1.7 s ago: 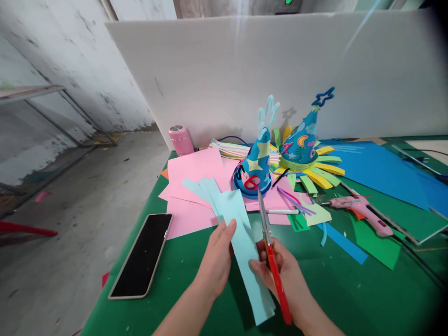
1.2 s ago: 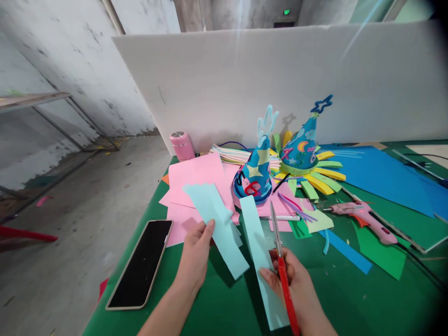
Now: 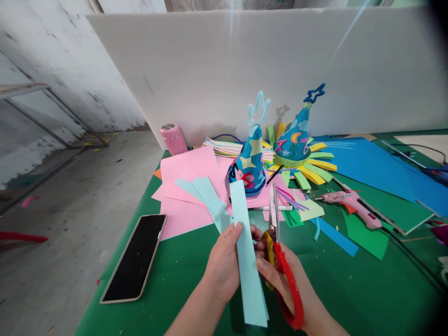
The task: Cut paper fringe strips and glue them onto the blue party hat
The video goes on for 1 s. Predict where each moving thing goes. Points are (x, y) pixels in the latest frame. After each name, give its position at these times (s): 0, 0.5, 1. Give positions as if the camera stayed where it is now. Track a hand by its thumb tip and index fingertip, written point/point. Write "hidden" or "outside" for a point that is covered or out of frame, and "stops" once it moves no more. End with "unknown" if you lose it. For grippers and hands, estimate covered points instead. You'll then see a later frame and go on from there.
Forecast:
left hand: (243, 223)/(255, 232) (256, 232)/(253, 230) (244, 232)/(249, 228)
right hand: (258, 259)/(256, 245) (250, 269)/(254, 244) (252, 259)/(256, 246)

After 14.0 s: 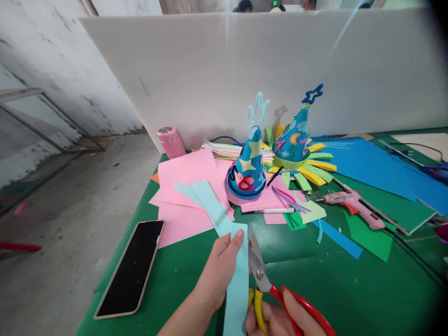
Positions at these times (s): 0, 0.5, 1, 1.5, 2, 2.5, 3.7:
red and yellow scissors: hidden hidden (279, 275) (273, 265) (273, 254) (303, 260) outside
bunch of light blue paper strips: (238, 285) (237, 288) (232, 288) (247, 269) (254, 262) (277, 254) outside
light blue paper strip: hidden hidden hidden hidden (232, 238) (206, 199) (215, 245)
left hand: (244, 229)/(249, 256) (244, 234)/(246, 262) (240, 236)/(245, 254) (232, 205)/(242, 214) (237, 234)/(245, 240) (201, 188)/(205, 193) (264, 303)/(268, 307)

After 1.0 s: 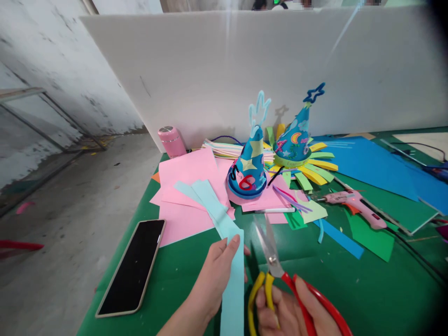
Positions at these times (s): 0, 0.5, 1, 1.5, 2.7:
red and yellow scissors: (280, 274) (273, 264) (273, 253) (304, 259) outside
bunch of light blue paper strips: (233, 287) (247, 269) (254, 262) (278, 253) outside
light blue paper strip: hidden hidden (232, 238) (206, 199) (215, 245)
left hand: (241, 235)/(246, 253) (232, 204)/(242, 213) (237, 233)/(246, 240) (201, 187)/(205, 193) (265, 303)/(269, 306)
right hand: (292, 275)/(261, 307) (247, 275)/(253, 264) (249, 262)/(259, 247) (282, 261)/(287, 250) outside/(271, 311)

